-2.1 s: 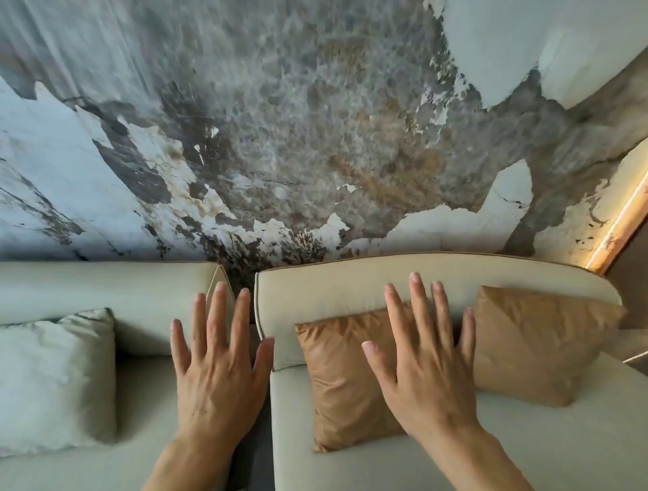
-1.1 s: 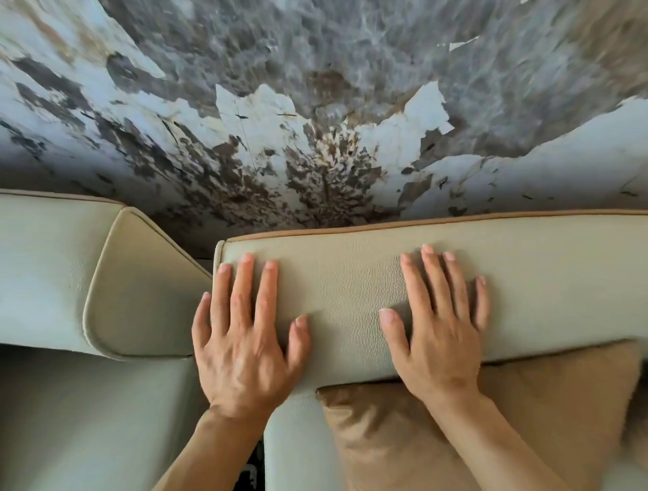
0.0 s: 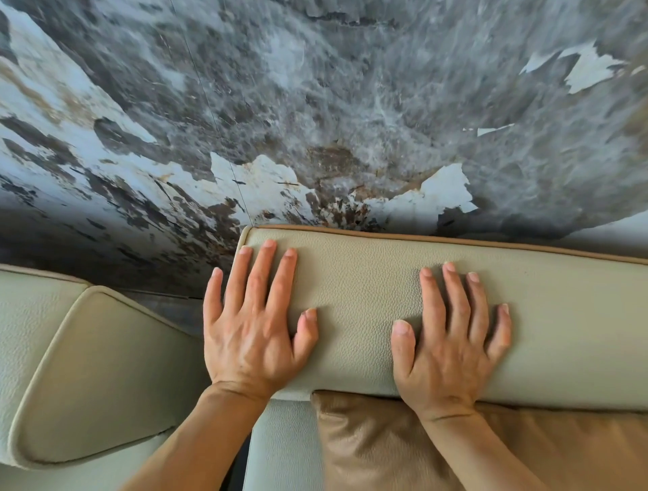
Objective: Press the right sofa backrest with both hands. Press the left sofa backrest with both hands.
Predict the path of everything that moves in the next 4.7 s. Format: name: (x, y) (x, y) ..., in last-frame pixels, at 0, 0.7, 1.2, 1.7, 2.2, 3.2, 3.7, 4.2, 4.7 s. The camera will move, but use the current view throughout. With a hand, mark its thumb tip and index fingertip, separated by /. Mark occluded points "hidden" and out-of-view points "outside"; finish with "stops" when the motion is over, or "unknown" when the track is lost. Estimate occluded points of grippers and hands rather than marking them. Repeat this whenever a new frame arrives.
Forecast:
beige curved chaise sofa section: (476, 364) (483, 303) (496, 302) (572, 470) stops
left hand: (305, 297)/(281, 246) (319, 248)/(295, 207) (324, 245)/(301, 204) (310, 251)/(294, 196) unknown
right hand: (406, 308)/(437, 265) (410, 264)/(438, 230) (415, 254)/(440, 219) (406, 272)/(446, 232) unknown

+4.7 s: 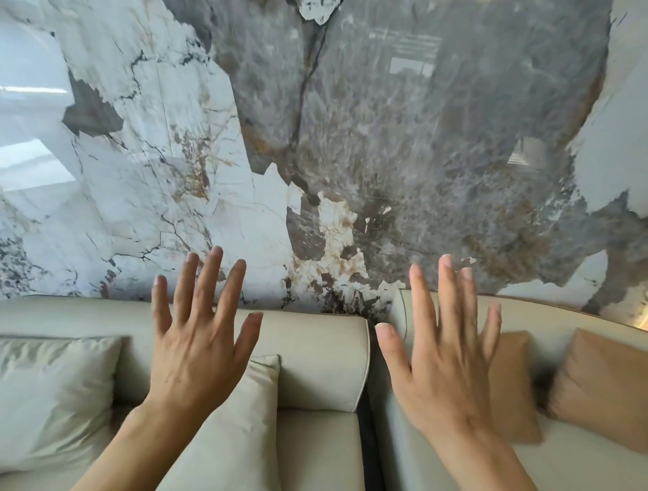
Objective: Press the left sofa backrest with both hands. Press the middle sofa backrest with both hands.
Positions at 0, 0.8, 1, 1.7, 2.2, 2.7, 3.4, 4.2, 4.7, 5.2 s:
beige sofa section with curved armrest: (132, 410) (132, 410) (132, 410) (279, 366) (280, 360) (277, 356) (269, 360) (168, 433) stops
left hand: (250, 312)/(233, 263) (312, 304)/(302, 286) (309, 332)/(302, 315) (306, 338)/(300, 320) (307, 329)/(301, 314) (308, 317)/(300, 303) (308, 309)/(300, 295) (311, 315)/(302, 302) (299, 314)/(284, 290) (219, 304)/(201, 254)
right hand: (387, 321)/(421, 267) (365, 297)/(377, 280) (347, 326)/(357, 312) (337, 345)/(345, 329) (337, 335)/(345, 320) (337, 321)/(344, 308) (335, 311)/(341, 297) (340, 317)/(346, 303) (343, 304)/(354, 282) (334, 310)/(369, 262)

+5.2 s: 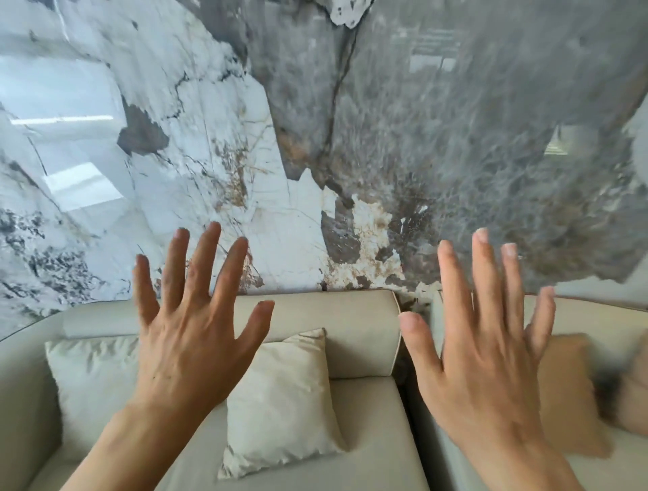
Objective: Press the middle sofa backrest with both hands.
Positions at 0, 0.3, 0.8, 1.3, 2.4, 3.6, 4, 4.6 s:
beige sofa section with curved armrest: (208, 420) (208, 420) (208, 420) (208, 420) (208, 420) (208, 420) (194, 377) (198, 357)
left hand: (263, 301)/(237, 242) (264, 321)/(224, 231) (203, 453)/(150, 324) outside outside (58, 318)/(60, 305) (70, 325)/(70, 308) (87, 304)/(88, 290)
right hand: (410, 306)/(449, 242) (500, 323)/(570, 201) outside/(619, 303) unknown

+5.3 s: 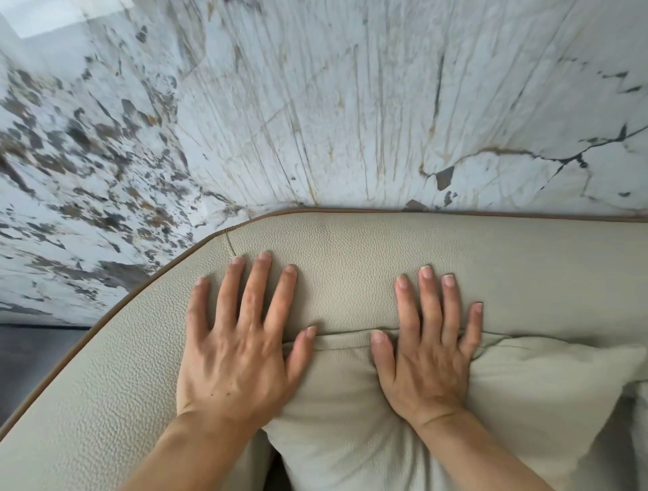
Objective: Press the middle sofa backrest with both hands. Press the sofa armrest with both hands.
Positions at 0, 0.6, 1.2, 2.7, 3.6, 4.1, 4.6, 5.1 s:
beige sofa section with curved armrest: (446, 364) outside stops
left hand: (305, 323)/(277, 269) (273, 429)/(248, 333) unknown
right hand: (380, 321)/(408, 270) (422, 442)/(456, 347) unknown

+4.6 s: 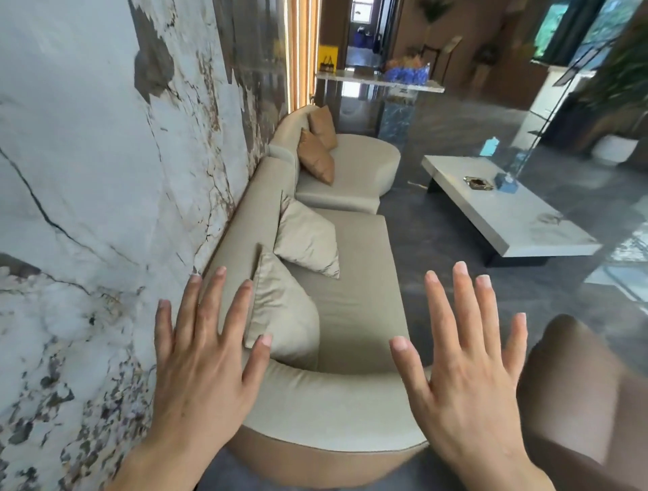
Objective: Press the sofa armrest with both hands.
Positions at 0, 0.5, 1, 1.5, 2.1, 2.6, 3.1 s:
beige sofa section with curved armrest: (329, 309) (329, 309) (331, 335) (327, 356) (332, 333) (337, 320) (336, 320)
left hand: (263, 333)/(241, 284) (308, 393)/(294, 358) (307, 418)/(300, 393) (308, 419)/(305, 394) (307, 380)/(305, 361) (315, 358)/(312, 341) (316, 357)/(309, 340)
right hand: (399, 332)/(431, 275) (379, 390)/(399, 353) (350, 429)/(364, 405) (351, 432)/(361, 403) (347, 389)/(356, 368) (352, 366)/(361, 348) (352, 366)/(365, 347)

